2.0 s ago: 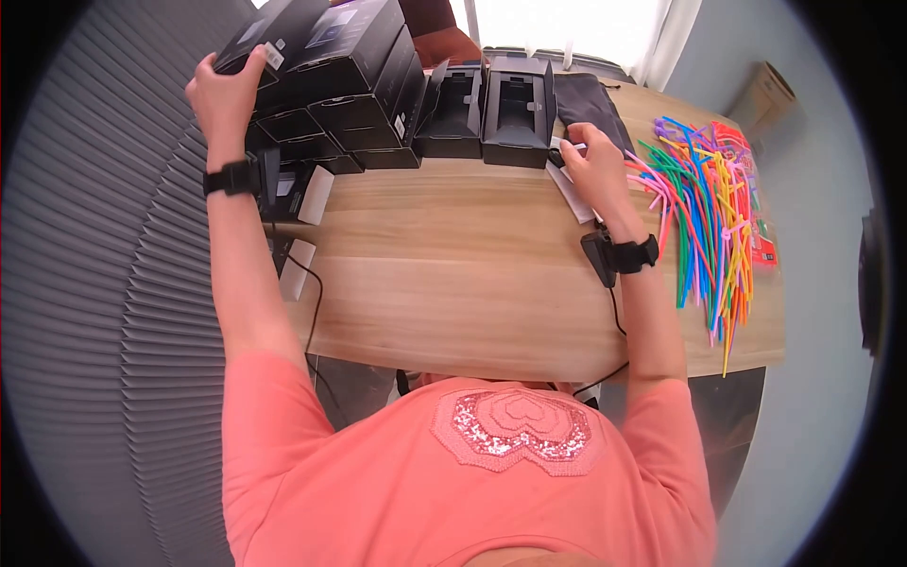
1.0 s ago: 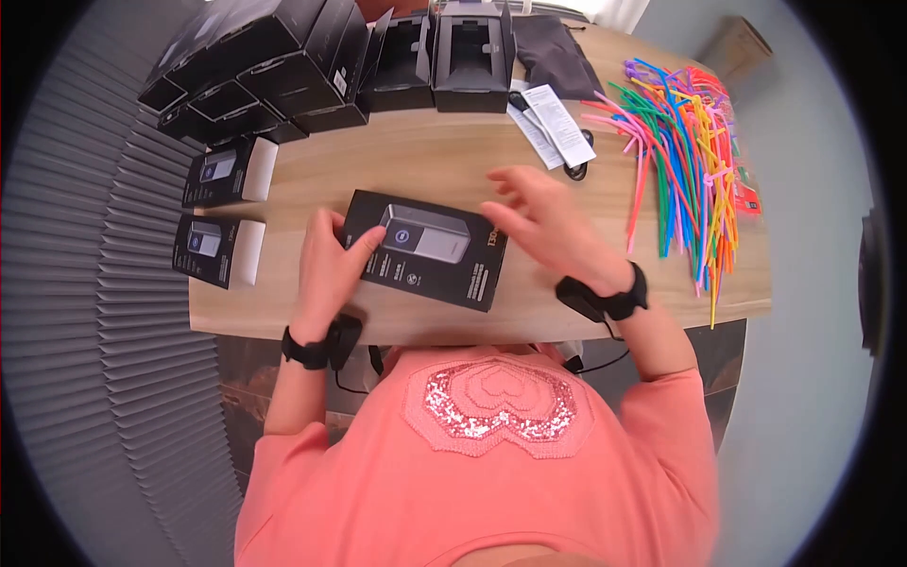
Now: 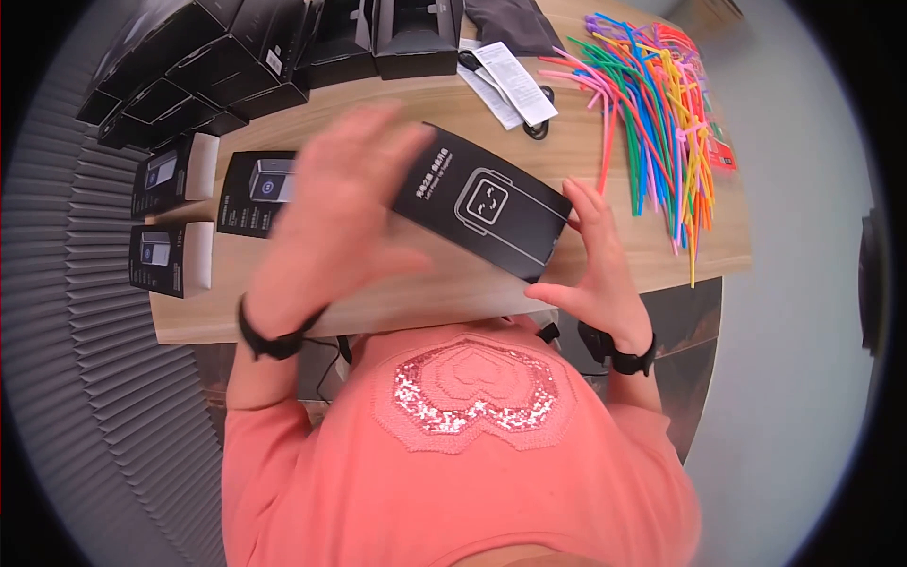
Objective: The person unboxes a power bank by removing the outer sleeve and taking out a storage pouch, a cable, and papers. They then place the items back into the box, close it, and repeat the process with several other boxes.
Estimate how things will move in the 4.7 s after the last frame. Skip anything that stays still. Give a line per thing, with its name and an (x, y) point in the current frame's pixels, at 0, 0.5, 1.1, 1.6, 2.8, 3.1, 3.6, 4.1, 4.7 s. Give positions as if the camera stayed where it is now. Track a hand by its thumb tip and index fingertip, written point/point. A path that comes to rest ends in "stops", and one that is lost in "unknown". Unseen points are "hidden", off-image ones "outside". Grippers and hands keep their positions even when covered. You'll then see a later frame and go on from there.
black printed power bank sleeve: (262, 191) (262, 191) (295, 197) (126, 211) (153, 176) stops
black inner box with robot drawing: (479, 203) (490, 216) (490, 210) (489, 210) (473, 220) (483, 215) (482, 228) (459, 227) (459, 228)
left hand: (415, 250)/(421, 134) (463, 185)/(421, 150) (318, 241)/(323, 135) (145, 249)/(120, 160) (263, 214)/(251, 197) (420, 198)/(376, 194) (447, 269)/(460, 158) (363, 179)/(364, 169) (364, 177)/(368, 162)
right hand: (533, 289)/(566, 185) (524, 308)/(565, 204) (524, 295)/(561, 200) (524, 292)/(565, 201) (527, 294)/(553, 197) (522, 286)/(570, 191) (515, 298)/(566, 193) (521, 281)/(513, 224) (524, 228)/(525, 197)

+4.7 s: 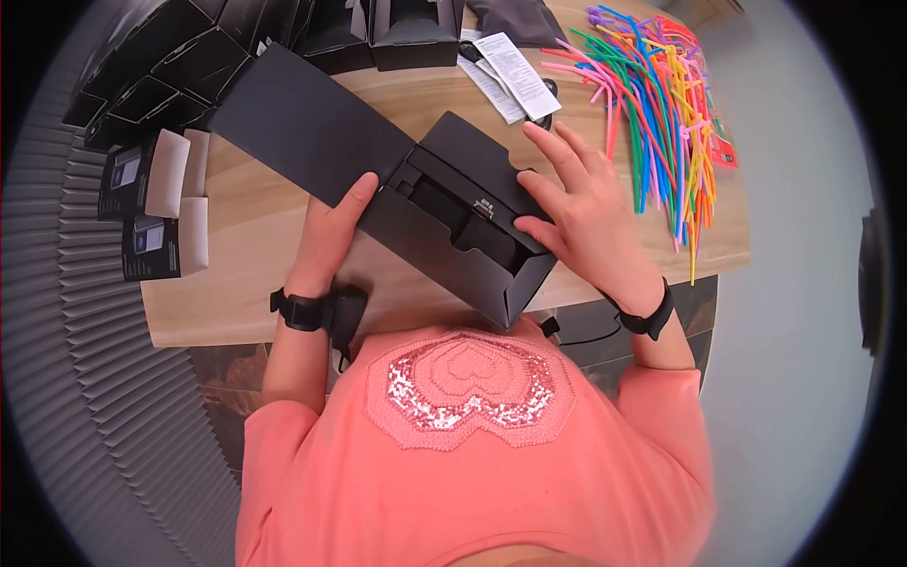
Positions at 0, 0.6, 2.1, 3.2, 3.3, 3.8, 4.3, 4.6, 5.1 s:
black inner box with robot drawing: (461, 227) (449, 243) (456, 249) (458, 247) (459, 248) (458, 246) (459, 249) (459, 251) (446, 246)
gray storage pouch: (453, 215) (453, 215) (453, 215) (542, 79) (558, 69) (582, 14) (584, 37) (559, 40) (515, 82)
white printed leaflet: (519, 75) (519, 75) (533, 51) (562, 63) stops
folded white paper: hidden hidden (455, 241) (455, 241) (455, 241) (455, 241) (455, 241) (455, 241) (426, 226)
left hand: (361, 173)/(365, 157) (385, 230)/(387, 179) stops
right hand: (528, 228)/(531, 196) (488, 267)/(461, 225) (551, 50)/(556, 49) (593, 3)/(603, 5) outside unknown

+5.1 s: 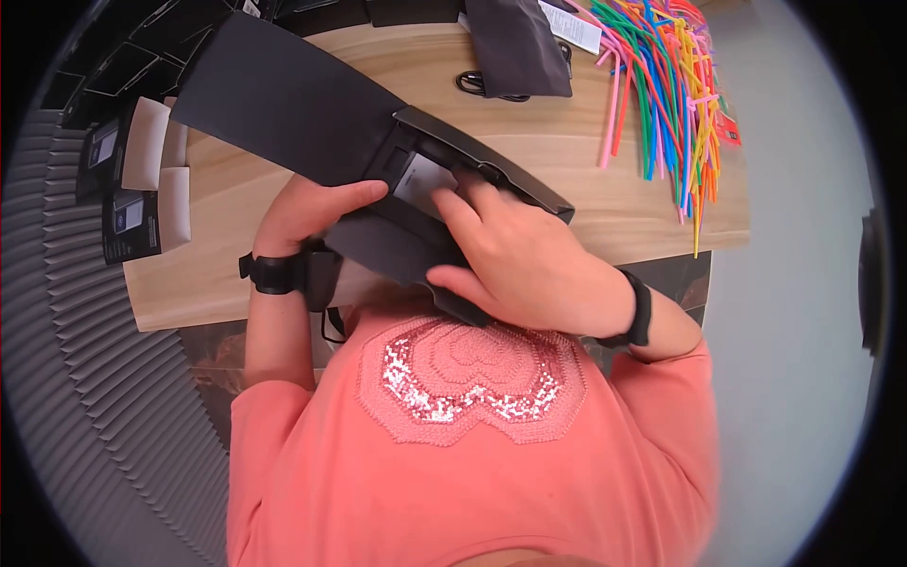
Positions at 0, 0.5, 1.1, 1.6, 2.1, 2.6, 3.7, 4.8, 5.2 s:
black inner box with robot drawing: (446, 206) (439, 201) (452, 197) (457, 203) (462, 195) (564, 111) outside outside outside
folded white paper: (425, 184) (428, 181) (625, 106) (515, 43) stops
left hand: (382, 189)/(378, 140) (382, 183)/(381, 146) (383, 183)/(379, 138) (382, 183)/(378, 140) (379, 167)/(370, 134) (351, 48)/(328, 6) (366, 14)/outside unknown
right hand: (442, 281)/(440, 207) (426, 193)/(453, 184) (601, 89)/(598, 47) (546, 11)/outside (546, 189)/(540, 173) (651, 158)/(653, 194) outside (369, 8)/(369, 8) (234, 81)/outside

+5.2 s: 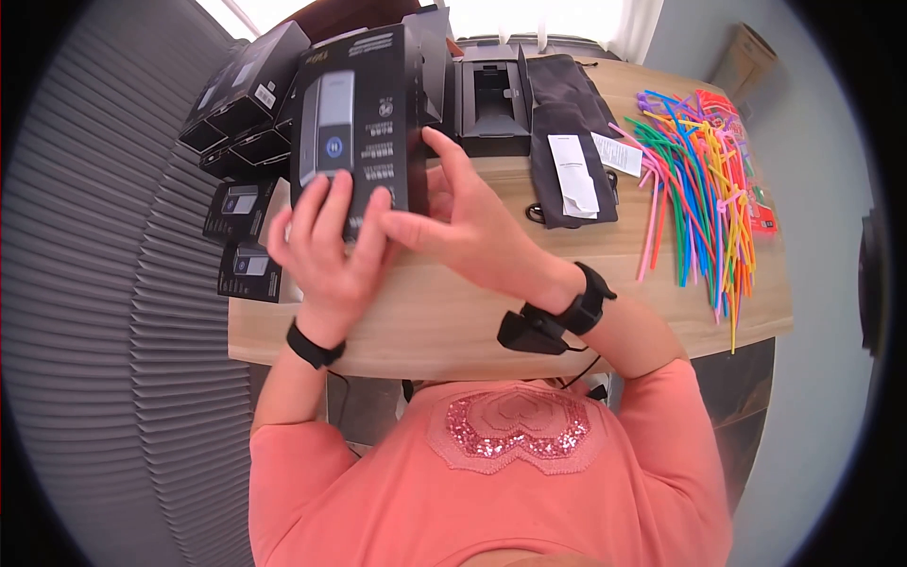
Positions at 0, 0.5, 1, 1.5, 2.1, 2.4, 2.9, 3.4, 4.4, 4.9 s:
black printed power bank sleeve: (354, 135) (454, 317) (458, 304) (451, 303) (261, 317) (229, 280) (249, 263) stops
black inner box with robot drawing: hidden hidden hidden (544, 300) (561, 303) (549, 296) (543, 299) (512, 300) (486, 300) (490, 302)
left hand: (384, 219)/(371, 187) (425, 307)/(384, 272) (425, 292)/(389, 282) (397, 274)/(381, 295) (200, 302)/(196, 313) (181, 264)/(184, 269) (166, 271)/(164, 276) (481, 317)/(439, 245) (396, 256)/(409, 244) (398, 258)/(409, 245)
right hand: (390, 220)/(415, 146) (503, 277)/(500, 255) (530, 356)/(534, 258) (550, 339)/(556, 249) (619, 358)/(615, 280) (610, 350)/(603, 272) (600, 349)/(598, 273) (564, 360)/(589, 269) (551, 316)/(544, 282) (546, 276)/(534, 227)

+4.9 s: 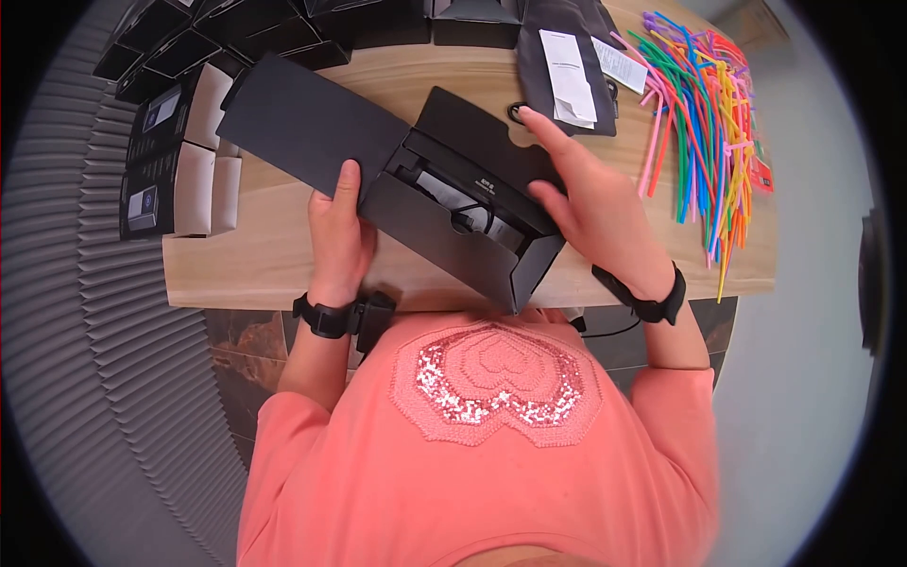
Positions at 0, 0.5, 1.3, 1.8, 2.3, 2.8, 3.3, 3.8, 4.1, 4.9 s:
coiled black cable: (475, 217) (475, 217) (450, 208) (590, 69) (571, 74) (567, 93) stops
folded white printed paper: (446, 196) (446, 196) (446, 196) (446, 196) (446, 196) (446, 196) (443, 217) (434, 212) (462, 229) (593, 101)
left hand: (344, 164)/(358, 148) (352, 165)/(362, 148) (375, 215)/(374, 185) stops
right hand: (541, 192)/(531, 128) (517, 278)/(508, 236) (479, 214)/(470, 205) (601, 78)/(599, 95) (592, 86)/(590, 82) (576, 90)/(582, 71) (505, 259)/(472, 226) (478, 246)/(467, 233) (492, 229)/(474, 222) (474, 242)/(455, 231)

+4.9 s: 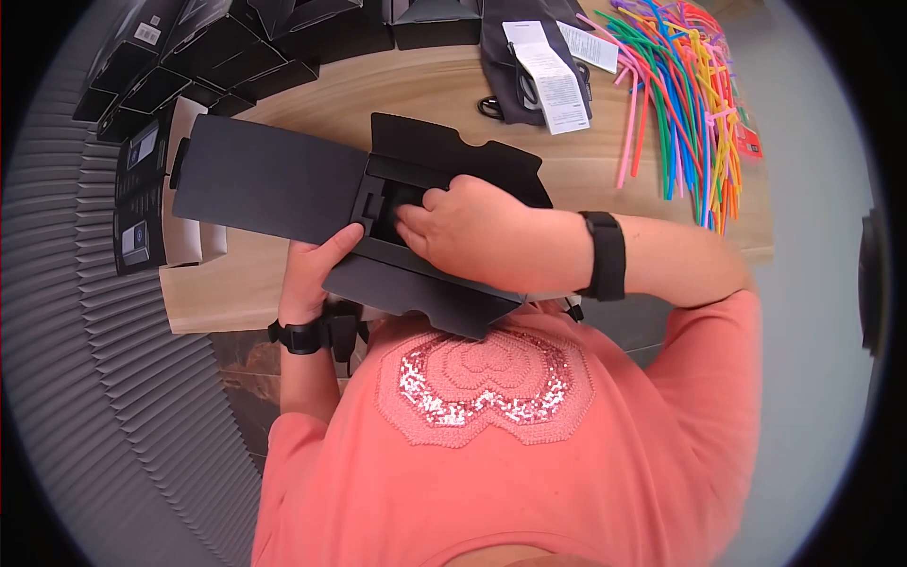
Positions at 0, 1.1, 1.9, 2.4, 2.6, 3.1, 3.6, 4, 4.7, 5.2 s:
black inner box with robot drawing: (439, 234) (442, 229) outside outside stops
black sleeved power bank box: (135, 37) (135, 37) (135, 37) (135, 37) (135, 37) (135, 37) (142, 6) (127, 4) (418, 199) (437, 204)
left hand: (355, 227)/(352, 200) (355, 227)/(352, 197) (370, 7)/outside (367, 12)/outside (360, 15)/outside unknown
right hand: (455, 242)/(435, 234) (535, 214)/(530, 195) outside outside outside (527, 35)/(526, 27) (521, 84)/(517, 76) (514, 105)/(515, 95) (477, 205)/(451, 113) (534, 259)/(535, 160)

